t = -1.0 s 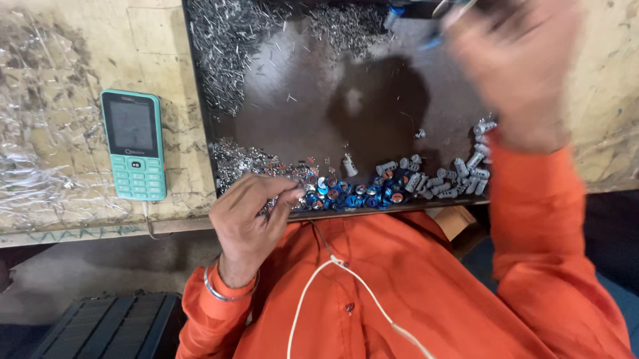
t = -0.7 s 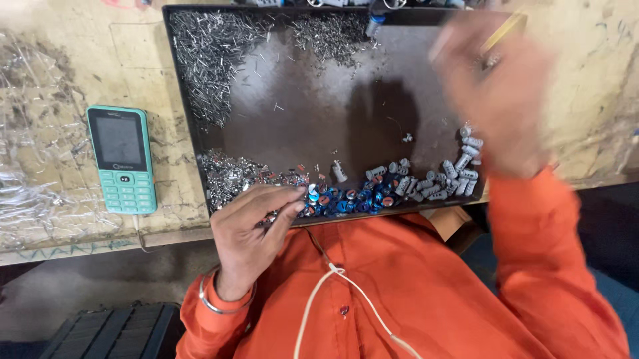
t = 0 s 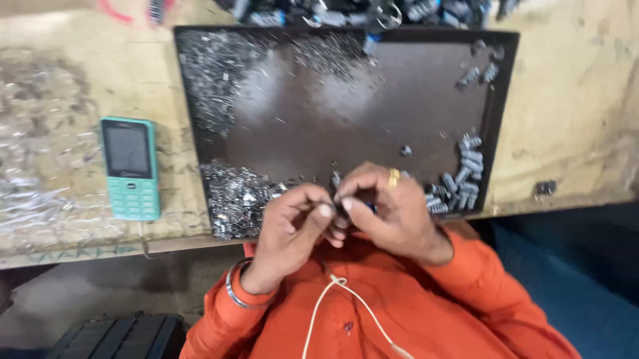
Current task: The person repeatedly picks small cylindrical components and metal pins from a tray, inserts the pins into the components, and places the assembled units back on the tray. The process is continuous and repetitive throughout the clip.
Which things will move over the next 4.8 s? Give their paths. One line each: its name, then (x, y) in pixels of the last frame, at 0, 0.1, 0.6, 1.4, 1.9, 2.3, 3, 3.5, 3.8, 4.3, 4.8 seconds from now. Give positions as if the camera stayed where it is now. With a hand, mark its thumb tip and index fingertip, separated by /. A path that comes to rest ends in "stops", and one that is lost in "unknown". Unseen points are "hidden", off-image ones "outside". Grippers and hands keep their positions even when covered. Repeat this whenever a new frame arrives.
small blue metal lock cap: (335, 208) (338, 207) (338, 214) (298, 192) (293, 184) (297, 189) (325, 209) (340, 230) (359, 221) stops
grey lock cylinder: hidden hidden hidden hidden hidden hidden hidden hidden hidden (471, 133) (369, 218)
left hand: (325, 206)/(332, 207) (331, 204)/(338, 207) (330, 214)/(337, 212) (296, 195)/(296, 194) (289, 184)/(291, 183) (295, 190)/(296, 189) (321, 209)/(314, 213) (339, 232)/(336, 233) (354, 225)/(350, 224) (360, 221)/(357, 217) (359, 225)/(352, 223)
right hand: (356, 199)/(355, 192) (357, 203)/(353, 200) (349, 208)/(342, 208) (300, 179)/(292, 170) (267, 125)/(268, 112) (313, 192)/(313, 187) (335, 205)/(335, 201) (414, 170)/(414, 144) (476, 134)/(476, 136) (457, 142)/(459, 119) (384, 221)/(376, 212)

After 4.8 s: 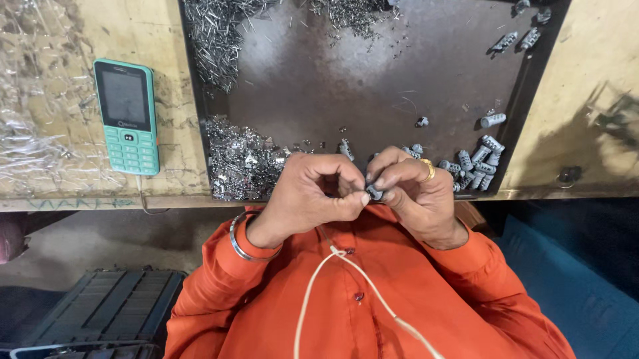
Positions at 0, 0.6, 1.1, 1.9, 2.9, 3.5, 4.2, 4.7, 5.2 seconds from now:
small blue metal lock cap: (365, 191) (364, 190) (325, 177) (337, 172) (370, 209) (369, 183) (420, 198) hidden hidden
grey lock cylinder: (375, 191) (380, 194) (320, 185) (329, 175) (358, 206) (343, 186) (399, 196) (551, 99) (551, 99)
black-headed key: hidden hidden hidden hidden (551, 144) (404, 182) (433, 197) hidden hidden
left hand: (364, 198)/(356, 195) (364, 193)/(357, 186) (320, 189)/(314, 173) (327, 188)/(331, 171) (372, 217)/(380, 202) (370, 190)/(371, 170) (413, 202)/(404, 143) (292, 166)/(289, 157) (283, 181)/(277, 171)
right hand: (391, 196)/(384, 186) (375, 204)/(372, 185) (387, 148)/(391, 136) (414, 149)/(414, 135) (547, 142)/(571, 128) (458, 179)/(458, 176) (442, 190)/(452, 185) (402, 237)/(393, 215) (370, 186)/(375, 179)

